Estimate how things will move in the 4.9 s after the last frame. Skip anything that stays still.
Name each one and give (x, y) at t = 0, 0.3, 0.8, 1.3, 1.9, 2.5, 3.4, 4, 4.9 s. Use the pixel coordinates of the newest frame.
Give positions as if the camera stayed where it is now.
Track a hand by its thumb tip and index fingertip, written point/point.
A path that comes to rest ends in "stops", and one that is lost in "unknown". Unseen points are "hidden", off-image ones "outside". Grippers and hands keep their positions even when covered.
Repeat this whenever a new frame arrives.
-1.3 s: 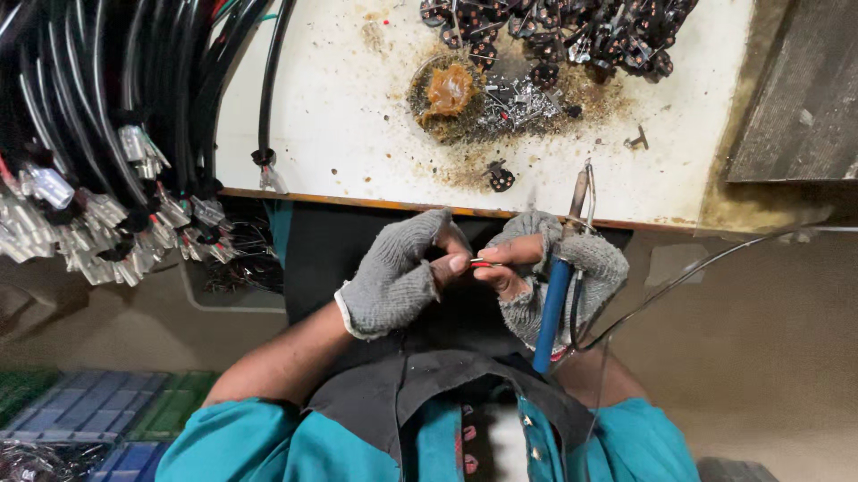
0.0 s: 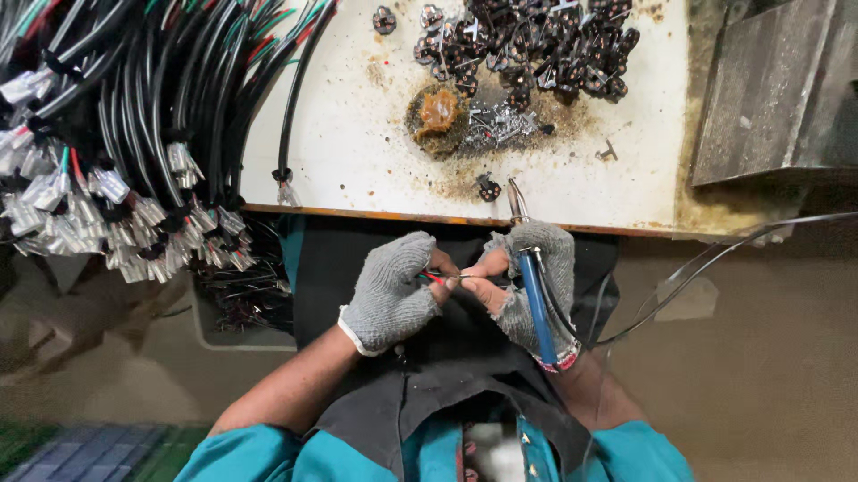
blue-handled soldering iron: (530, 272) (534, 268) (538, 212) (540, 223) (521, 234) (530, 261) (516, 282) (516, 289) (521, 293)
black cable with red and green wires: (434, 276) (442, 269) (374, 144) (393, 140) (400, 232) (450, 227) (456, 219) stops
small round black connector: (488, 189) (488, 189) (485, 189) (488, 199) (472, 199) stops
left hand: (449, 285)/(444, 275) (451, 279)/(447, 267) (399, 145)/(389, 146) (419, 146)/(398, 137) (419, 236)/(413, 232) (448, 246)/(453, 219) (458, 235)/(452, 214) (455, 227)/(450, 210) (463, 234)/(454, 213)
right hand: (463, 279)/(481, 275) (476, 267)/(513, 244) (493, 187)/(513, 183) (490, 214)/(507, 191) (465, 226)/(492, 211) (499, 276)/(510, 250) (502, 277)/(494, 260) (496, 276)/(505, 280) (499, 277)/(512, 288)

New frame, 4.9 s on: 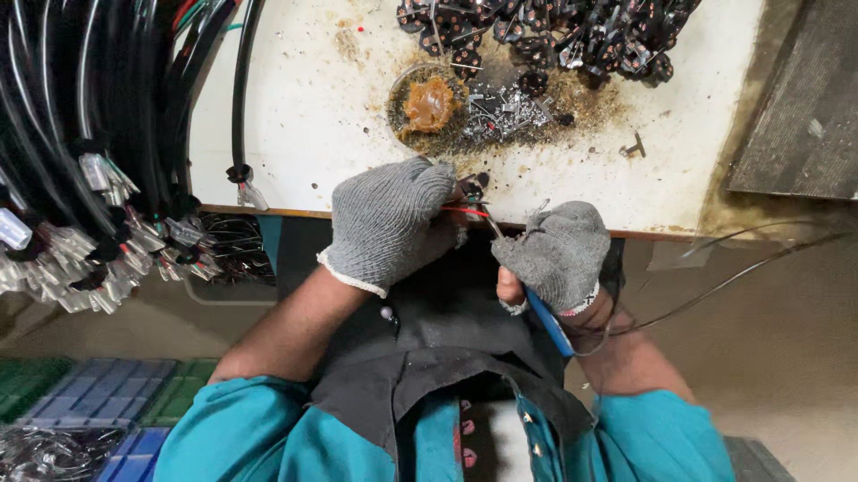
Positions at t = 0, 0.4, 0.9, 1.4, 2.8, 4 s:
blue-handled soldering iron: (520, 276) (523, 272) (559, 221) (549, 199) (549, 245) (560, 223)
black cable with red and green wires: (454, 208) (455, 203) (460, 191) (458, 195) (446, 223) (359, 116)
left hand: (460, 220)/(449, 198) (459, 208)/(444, 194) (459, 199)/(445, 184) (464, 209)/(445, 186) (465, 236)/(447, 227) (385, 117)/(370, 114)
right hand: (497, 257)/(511, 269) (492, 261)/(497, 251) (524, 205)/(547, 167) (488, 199)/(542, 164) (474, 219)/(494, 221) (500, 198)/(546, 195)

